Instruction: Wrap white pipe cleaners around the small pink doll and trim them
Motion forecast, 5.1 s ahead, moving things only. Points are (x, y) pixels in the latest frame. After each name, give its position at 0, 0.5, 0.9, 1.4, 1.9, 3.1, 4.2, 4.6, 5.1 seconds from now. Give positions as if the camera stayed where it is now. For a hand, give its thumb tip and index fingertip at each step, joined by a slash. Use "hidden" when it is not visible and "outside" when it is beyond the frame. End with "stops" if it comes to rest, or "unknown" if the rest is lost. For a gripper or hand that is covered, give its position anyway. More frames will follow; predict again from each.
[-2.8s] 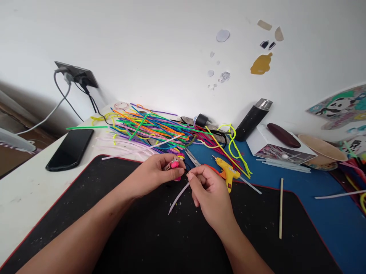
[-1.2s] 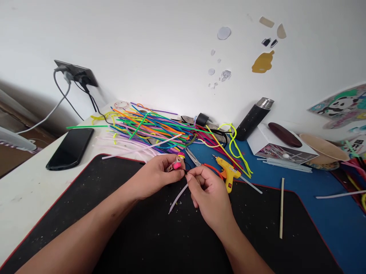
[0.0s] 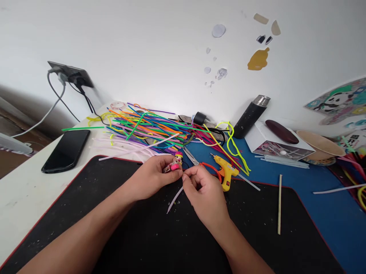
pink lighter: (172, 167) (169, 163) (168, 165) (164, 158) (167, 161) (171, 166) stops
left hand: (188, 173)/(175, 176) (187, 168)/(180, 173) (187, 171)/(177, 176) (181, 161)/(175, 168) (186, 166)/(179, 171) (187, 175)/(173, 176) (191, 174)/(177, 176) (192, 171)/(181, 176) (187, 168)/(176, 173)
right hand: (183, 176)/(185, 182) (183, 174)/(186, 179) (182, 174)/(185, 180) (190, 165)/(187, 177) (184, 170)/(184, 177) (186, 173)/(183, 173) (188, 176)/(186, 181) (191, 174)/(188, 180) (189, 172)/(186, 173)

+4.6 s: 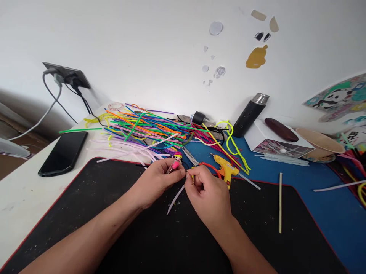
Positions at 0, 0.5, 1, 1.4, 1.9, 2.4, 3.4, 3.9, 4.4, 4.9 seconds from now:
pink lighter: (173, 166) (172, 165) (172, 165) (171, 166) (170, 164) (169, 162) (171, 167) (164, 159) (160, 154) (160, 155)
left hand: (191, 172)/(181, 177) (186, 168)/(176, 174) (186, 170)/(178, 175) (185, 168)/(180, 174) (187, 167)/(181, 175) (187, 165)/(179, 173) (188, 172)/(183, 176) (186, 162)/(174, 169) (178, 154)/(175, 159) (178, 154)/(174, 160)
right hand: (190, 174)/(188, 180) (189, 172)/(185, 174) (188, 174)/(186, 177) (189, 169)/(186, 174) (185, 171)/(186, 178) (186, 169)/(186, 172) (187, 167)/(189, 175) (191, 164)/(187, 172) stops

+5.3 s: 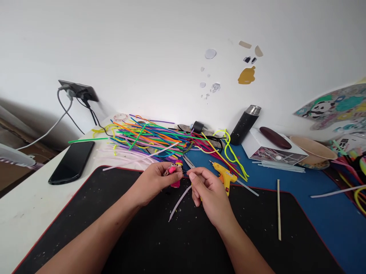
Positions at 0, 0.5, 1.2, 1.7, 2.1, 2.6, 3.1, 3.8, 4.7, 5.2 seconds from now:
pink lighter: (170, 170) (170, 169) (166, 187) (166, 179) (164, 166) (164, 165) (164, 165) (166, 168) (167, 169) (168, 170)
left hand: (189, 175)/(181, 180) (187, 173)/(180, 181) (166, 192)/(165, 192) (167, 183)/(164, 185) (176, 171)/(170, 173) (175, 169)/(170, 171) (176, 169)/(170, 171) (179, 174)/(172, 174) stops
right hand: (190, 171)/(187, 177) (188, 173)/(188, 181) (182, 182)/(181, 188) (180, 189)/(177, 193) (178, 194)/(174, 196) (177, 195)/(175, 196) (179, 195)/(178, 196) (177, 196)/(175, 195) (179, 197)/(176, 197) (175, 196)/(173, 197)

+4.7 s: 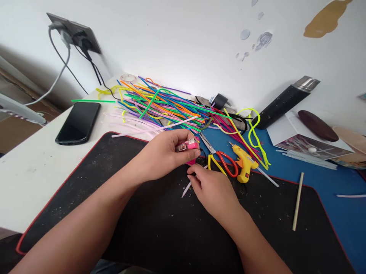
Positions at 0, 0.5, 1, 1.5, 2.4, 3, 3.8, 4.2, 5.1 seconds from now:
pink lighter: (188, 145) (189, 147) (189, 148) (189, 147) (196, 151) (196, 152) (197, 157) (198, 159) (195, 153)
left hand: (203, 154)/(194, 154) (202, 153)/(194, 155) (204, 156)/(196, 156) (205, 156)/(195, 156) (220, 160)/(202, 163) (216, 163)/(204, 164) (210, 161)/(207, 163) (204, 162)/(206, 164) (214, 160)/(208, 163)
right hand: (192, 175)/(189, 175) (188, 174)/(186, 174) (188, 174)/(184, 173) (196, 166)/(192, 170) (212, 156)/(209, 162) (216, 154)/(213, 163) stops

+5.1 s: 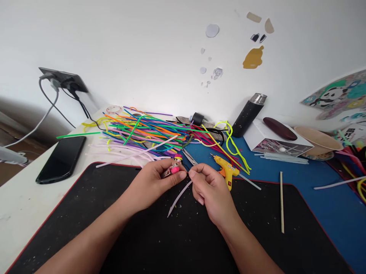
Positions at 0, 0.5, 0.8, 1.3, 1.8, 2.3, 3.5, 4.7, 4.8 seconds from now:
pink lighter: (172, 170) (172, 167) (170, 164) (173, 167) (172, 168) (172, 170) (167, 163) stops
left hand: (188, 174)/(186, 178) (189, 173)/(176, 177) (187, 168)/(175, 173) (190, 173)/(186, 168) (188, 174)/(186, 172) (185, 174)/(178, 177) (184, 166)/(172, 170) (186, 168)/(176, 171) (186, 169)/(176, 172)
right hand: (189, 169)/(191, 178) (188, 169)/(189, 177) (185, 171)/(185, 178) (186, 172)/(188, 181) (187, 172)/(190, 180) (187, 175)/(188, 180) (204, 179)/(202, 169) (198, 174)/(192, 172) (194, 178)/(189, 177)

